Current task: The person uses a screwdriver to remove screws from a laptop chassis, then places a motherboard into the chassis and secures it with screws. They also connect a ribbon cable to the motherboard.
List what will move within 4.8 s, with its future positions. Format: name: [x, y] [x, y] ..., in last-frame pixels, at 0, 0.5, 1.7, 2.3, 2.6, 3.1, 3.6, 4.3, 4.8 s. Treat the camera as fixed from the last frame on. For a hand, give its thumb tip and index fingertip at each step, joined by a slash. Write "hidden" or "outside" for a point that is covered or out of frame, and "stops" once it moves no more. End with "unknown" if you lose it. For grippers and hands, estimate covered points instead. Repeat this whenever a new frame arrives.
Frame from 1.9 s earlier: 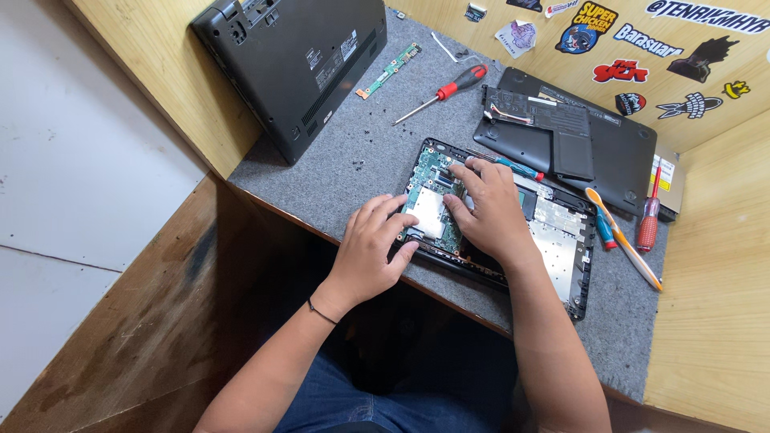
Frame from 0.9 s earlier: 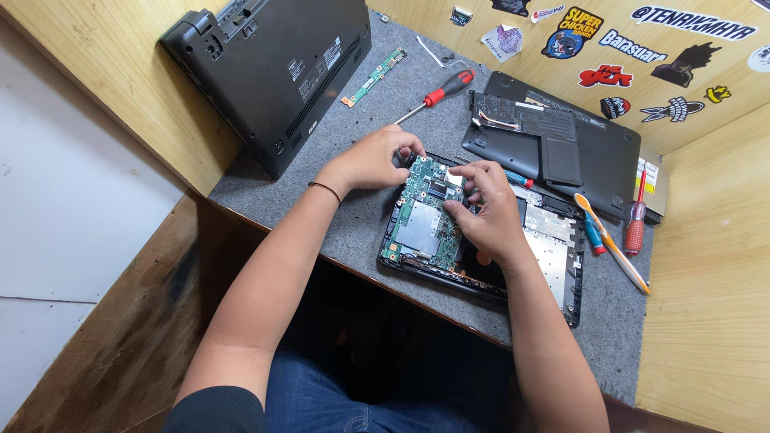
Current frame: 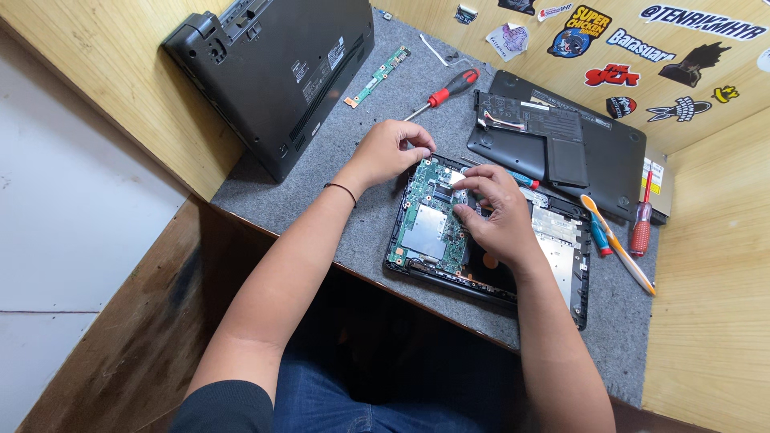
left hand: [426, 152]/[435, 149] [422, 154]/[433, 154] [439, 157]/[441, 154] [443, 161]/[445, 158] [444, 162]/[447, 161] [421, 182]/[426, 173] [414, 186]/[416, 166] [401, 193]/[413, 172] [402, 207]/[417, 169]
right hand: [455, 206]/[453, 188] [455, 205]/[450, 188] [445, 211]/[440, 185] [447, 209]/[440, 186] [444, 211]/[433, 188] [433, 214]/[431, 186] [427, 228]/[419, 198] [435, 218]/[431, 184] [454, 205]/[441, 180]

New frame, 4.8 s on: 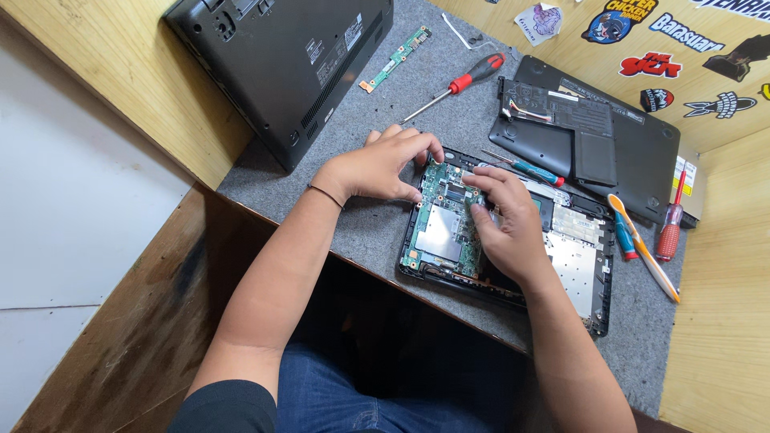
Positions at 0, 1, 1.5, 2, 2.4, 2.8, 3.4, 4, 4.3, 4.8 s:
left hand: [418, 203]/[437, 162] [415, 205]/[443, 155] [417, 223]/[446, 159] [427, 205]/[454, 165] [422, 199]/[438, 162] [422, 200]/[437, 159] [419, 230]/[448, 154] [428, 233]/[456, 160] [437, 223]/[455, 152] [438, 195]/[452, 164]
right hand: [475, 203]/[463, 176] [445, 223]/[441, 187] [491, 218]/[479, 200] [488, 219]/[477, 202] [485, 224]/[477, 206] [477, 233]/[472, 212] [478, 228]/[477, 203] [480, 230]/[472, 207] [482, 227]/[474, 204] [479, 225]/[474, 201]

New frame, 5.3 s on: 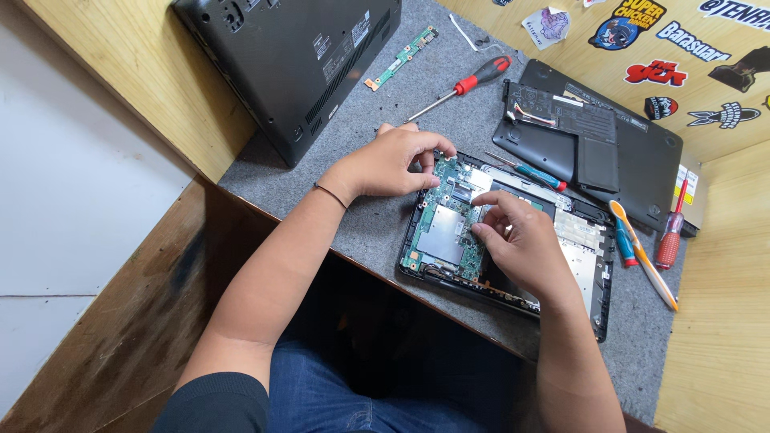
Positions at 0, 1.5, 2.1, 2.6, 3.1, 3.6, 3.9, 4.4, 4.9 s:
left hand: [436, 183]/[452, 159] [451, 172]/[450, 170] [430, 177]/[445, 160] [428, 177]/[439, 157] [434, 173]/[442, 162] [428, 168]/[436, 161] [433, 184]/[439, 169] [426, 202]/[441, 162] [422, 206]/[445, 162]

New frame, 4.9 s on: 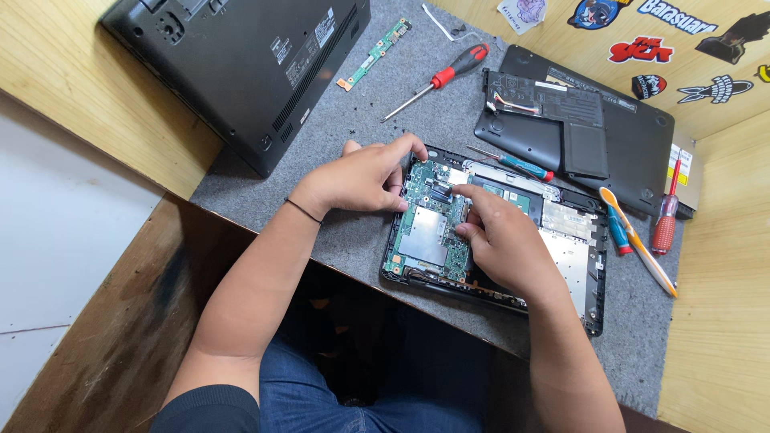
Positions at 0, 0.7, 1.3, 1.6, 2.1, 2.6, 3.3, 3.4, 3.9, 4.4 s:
orange and white toothbrush: [639, 244] [639, 244] [639, 244] [639, 244] [639, 244] [639, 244] [639, 244] [639, 244] [639, 244] [645, 226]
left hand: [401, 208]/[421, 161] [394, 194]/[422, 163] [406, 207]/[432, 152] [396, 205]/[431, 150] [382, 208]/[398, 191] [388, 214]/[397, 216] [391, 183]/[398, 181] [395, 169]/[402, 167] [422, 170]/[427, 167] [408, 143]/[421, 142]
right hand: [461, 224]/[457, 187] [462, 228]/[457, 186] [460, 225]/[456, 183] [460, 226]/[456, 184] [460, 227]/[455, 186] [461, 227]/[456, 186] [460, 226]/[456, 186] [463, 224]/[455, 188] [645, 217]/[645, 219] [612, 237]/[619, 237]

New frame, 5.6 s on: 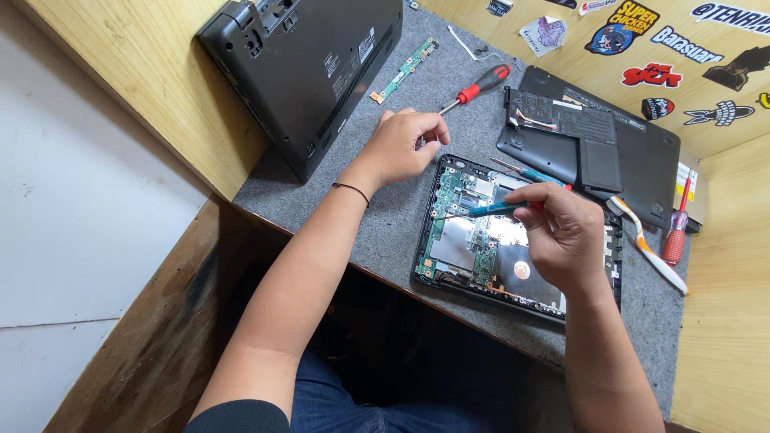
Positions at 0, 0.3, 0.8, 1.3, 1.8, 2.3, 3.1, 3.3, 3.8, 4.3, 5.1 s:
teal screwdriver with red cap: [488, 209] [484, 209] [490, 203] [494, 205] [561, 172] [510, 220] [503, 222] [497, 229] [501, 227] [494, 235] [603, 187]
left hand: [438, 146]/[443, 145] [440, 148]/[443, 146] [439, 163]/[443, 167] [434, 173]/[442, 179] [433, 180]/[455, 179] [426, 178]/[449, 183] [439, 191]/[444, 176] [441, 192]/[444, 176] [447, 198]/[456, 171] [428, 188]/[447, 174] [430, 199]/[451, 181]
right hand: [519, 202]/[511, 197] [505, 201]/[499, 197] [515, 194]/[504, 194] [515, 196]/[503, 194] [561, 181]/[568, 170] [499, 216]/[487, 190] [487, 216]/[479, 188] [473, 224]/[469, 191] [472, 227]/[472, 179] [466, 230]/[460, 200] [578, 198]/[572, 188]

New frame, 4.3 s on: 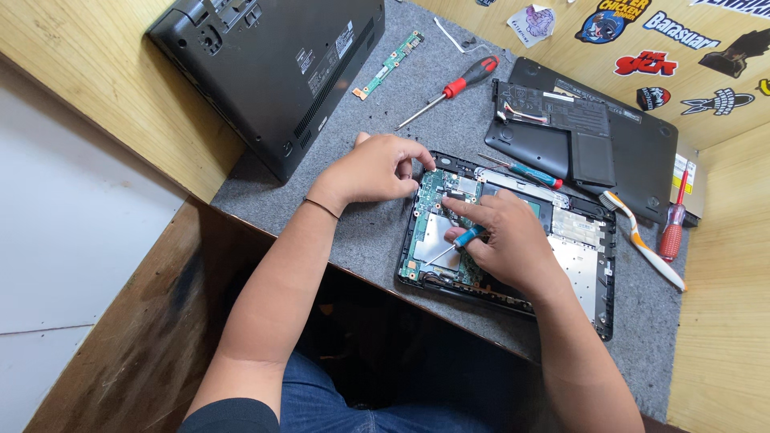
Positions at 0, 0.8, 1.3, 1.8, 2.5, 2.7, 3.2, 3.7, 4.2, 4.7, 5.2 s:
teal screwdriver with red cap: [468, 236] [583, 184] [657, 210] [658, 245] stops
left hand: [411, 186]/[431, 171] [413, 198]/[435, 179] [419, 203]/[439, 176] [417, 204]/[437, 172] [417, 206]/[439, 170] [416, 207]/[440, 169] [411, 186]/[430, 166] [414, 192]/[432, 167] [413, 191]/[431, 166] [417, 193]/[427, 179] [423, 198]/[427, 181]
right hand: [450, 230]/[443, 199] [568, 195]/[561, 184] [650, 223]/[640, 211] [638, 189]/[632, 192] [484, 239]/[485, 234] [486, 241]/[480, 211] [487, 236]/[475, 197] [486, 235]/[478, 193] [482, 238]/[468, 203] [476, 232]/[462, 200] [461, 256]/[462, 201]

